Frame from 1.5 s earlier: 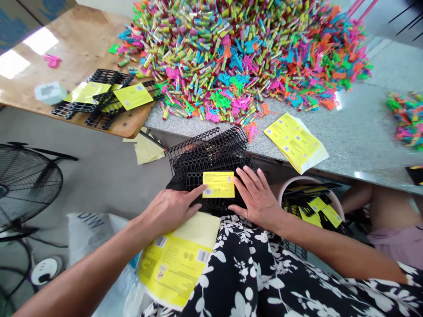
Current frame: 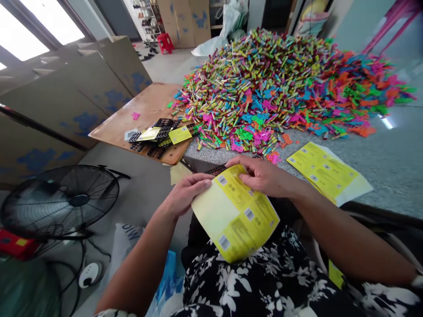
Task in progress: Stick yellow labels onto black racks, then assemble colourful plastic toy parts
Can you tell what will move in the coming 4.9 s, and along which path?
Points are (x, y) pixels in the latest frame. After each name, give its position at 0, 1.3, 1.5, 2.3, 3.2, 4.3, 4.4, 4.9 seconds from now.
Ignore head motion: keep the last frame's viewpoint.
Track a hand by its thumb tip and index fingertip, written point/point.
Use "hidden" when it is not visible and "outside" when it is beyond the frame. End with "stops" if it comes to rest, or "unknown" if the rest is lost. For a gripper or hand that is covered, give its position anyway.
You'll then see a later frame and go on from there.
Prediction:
yellow label sheet: (235, 213) (242, 200) (242, 200) hidden (212, 265) (221, 259) stops
yellow label: hidden (245, 167) (246, 176) (254, 191) (251, 226) (254, 220) stops
left hand: (213, 181)/(217, 183) (230, 188)/(233, 181) (223, 187)/(226, 185) unknown
right hand: (241, 176)/(226, 168) (242, 175)/(241, 176) (248, 168)/(248, 173) (267, 204)/(260, 203) (263, 224)/(260, 219) (266, 215)/(267, 210) stops

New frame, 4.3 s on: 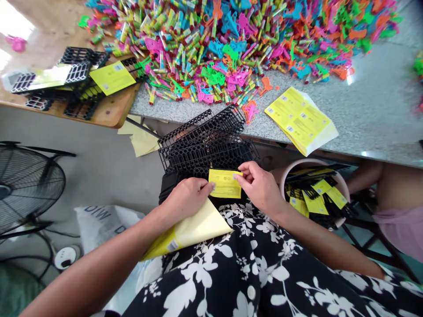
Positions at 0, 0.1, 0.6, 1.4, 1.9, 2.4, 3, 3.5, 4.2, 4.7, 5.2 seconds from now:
yellow label sheet: (190, 229) (190, 229) (193, 228) (187, 234) (171, 246) (154, 198) (176, 151) (187, 154) (199, 159) (194, 164) (140, 163)
yellow label: (225, 183) (225, 183) (225, 183) (219, 182) (225, 190) (115, 51) (106, 55) stops
black plastic rack: (225, 187) (225, 187) (224, 187) (218, 188) (220, 194) (105, 48) (107, 57) stops
yellow label: hidden hidden hidden hidden hidden hidden hidden (180, 112) (182, 113) (185, 115) (246, 94)
left hand: (214, 184)/(202, 198) (214, 184)/(202, 198) (215, 183)/(207, 198) (207, 195)/(197, 202) (198, 202)/(187, 209) (94, 148)/(122, 163) (112, 147)/(111, 134) (166, 140)/(181, 143) (184, 152)/(190, 150) (178, 157)/(185, 146) (105, 169)/(98, 166)
right hand: (237, 176)/(238, 171) (237, 176)/(238, 171) (236, 175)/(237, 171) (219, 194)/(222, 166) (230, 201)/(227, 173) (77, 44)/(119, 36) (187, 144)/(191, 148) (173, 109)/(175, 105) (183, 138)/(173, 134) (196, 120)/(197, 129) (259, 92)/(255, 107)

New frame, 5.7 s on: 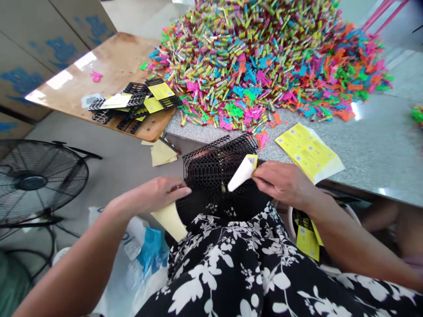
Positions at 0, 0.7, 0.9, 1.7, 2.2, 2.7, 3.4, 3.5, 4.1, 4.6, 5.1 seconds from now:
yellow label sheet: (170, 219) (192, 211) (193, 210) (192, 205) (189, 207) (188, 204) (167, 177) (167, 170) (225, 181) (229, 170) (229, 182)
yellow label: (243, 173) (224, 175) (224, 174) (223, 175) (220, 175) (220, 176) (159, 93) (164, 91) stops
black plastic rack: (213, 174) (213, 174) (213, 174) (213, 174) (221, 175) (220, 177) (157, 94) (164, 93) stops
yellow label: hidden hidden hidden hidden hidden hidden (178, 168) (177, 157) (215, 160) (207, 155) (215, 151)
left hand: (191, 190)/(184, 196) (211, 176)/(207, 181) (211, 175)/(208, 180) (212, 172)/(204, 177) (211, 169)/(199, 176) (203, 163)/(194, 174) (120, 150)/(141, 166) (117, 152)/(142, 164) (202, 175)/(209, 173) (213, 175)/(214, 177) (211, 175)/(215, 174)
right hand: (255, 178)/(252, 181) (236, 183)/(237, 185) (236, 181)/(237, 184) (237, 183)/(238, 185) (225, 186)/(221, 167) (228, 189)/(225, 172) (138, 86)/(156, 82) (148, 121)/(163, 112) (216, 155)/(210, 152) (208, 170)/(205, 164) (218, 153)/(215, 159)

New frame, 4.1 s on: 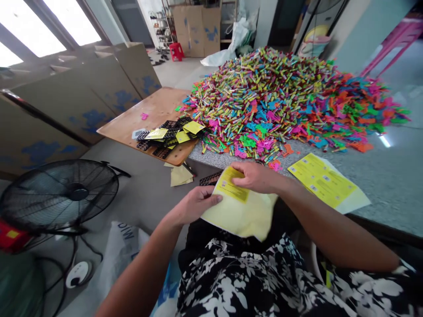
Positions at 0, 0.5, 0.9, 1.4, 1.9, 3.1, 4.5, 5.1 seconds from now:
yellow label sheet: (241, 205) (246, 195) (245, 206) (192, 188) (186, 232) stops
yellow label: (233, 185) (229, 180) (236, 178) (254, 176) (255, 189) (223, 195) (225, 191) (225, 191)
left hand: (223, 197)/(227, 196) (231, 198)/(232, 200) (230, 198)/(233, 197) (174, 191)/(173, 186) (182, 207)/(178, 206) (217, 192)/(215, 197) (220, 189)/(214, 196) (219, 196)/(221, 194)
right hand: (234, 180)/(229, 178) (227, 193)/(225, 187) (237, 180)/(233, 184) (266, 167)/(270, 176) (262, 199)/(259, 199) (237, 191)/(236, 187) (235, 186)/(236, 181) (234, 185)/(238, 184)

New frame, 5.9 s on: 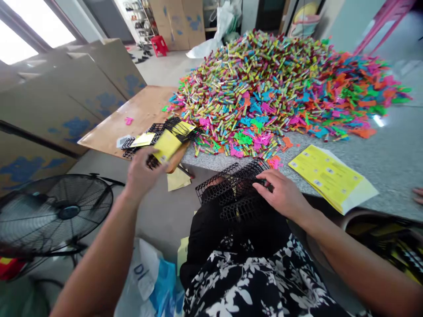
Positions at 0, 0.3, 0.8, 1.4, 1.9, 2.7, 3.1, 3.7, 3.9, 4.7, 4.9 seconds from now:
yellow label: (167, 146) (150, 131) (145, 130) stops
black plastic rack: (165, 148) (153, 133) (144, 132) stops
yellow label sheet: (328, 176) (328, 176) (328, 169) (323, 166) (298, 162) (265, 182) (270, 185) outside (391, 171) (275, 176) (275, 174)
yellow label sheet: hidden hidden hidden hidden hidden (265, 152) (283, 153) (306, 154) (303, 160) (311, 166) (311, 166)
left hand: (168, 161)/(159, 152) (171, 145)/(160, 138) (217, 196)/(213, 178) (235, 200)/(235, 185) (261, 172)/(267, 173) (259, 186)/(260, 182) (250, 178)/(255, 181) (299, 142)/(292, 146) (305, 151)/(294, 143) (265, 173)/(250, 161) (263, 172)/(250, 162)
right hand: (255, 187)/(254, 181) (260, 191)/(261, 182) (303, 176)/(316, 165) (327, 168)/(322, 170) (303, 178)/(297, 177) (268, 188)/(261, 174) (289, 181)/(266, 178) outside (420, 172)/(389, 184) (286, 176)/(273, 182) (284, 175)/(271, 174)

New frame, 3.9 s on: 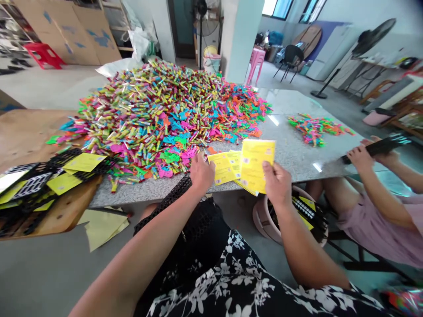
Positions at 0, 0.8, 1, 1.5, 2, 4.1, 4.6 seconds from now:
yellow label sheet: (257, 165) (176, 199) (176, 198) (163, 199) (161, 236) outside outside
yellow label: hidden hidden hidden hidden (169, 193) (165, 292) (195, 238)
black plastic rack: hidden hidden hidden hidden hidden (179, 252) (170, 285)
left hand: (218, 161)/(210, 156) (181, 195)/(169, 186) (178, 194)/(168, 187) (177, 203)/(169, 192) (163, 229)/(168, 215) (121, 307)/outside (134, 305)/(139, 290)
right hand: (265, 162)/(261, 172) (191, 194)/(188, 201) (190, 193)/(186, 194) (184, 202)/(177, 190) (168, 224)/(165, 205) (186, 300)/(177, 302) (216, 241)/(212, 241)

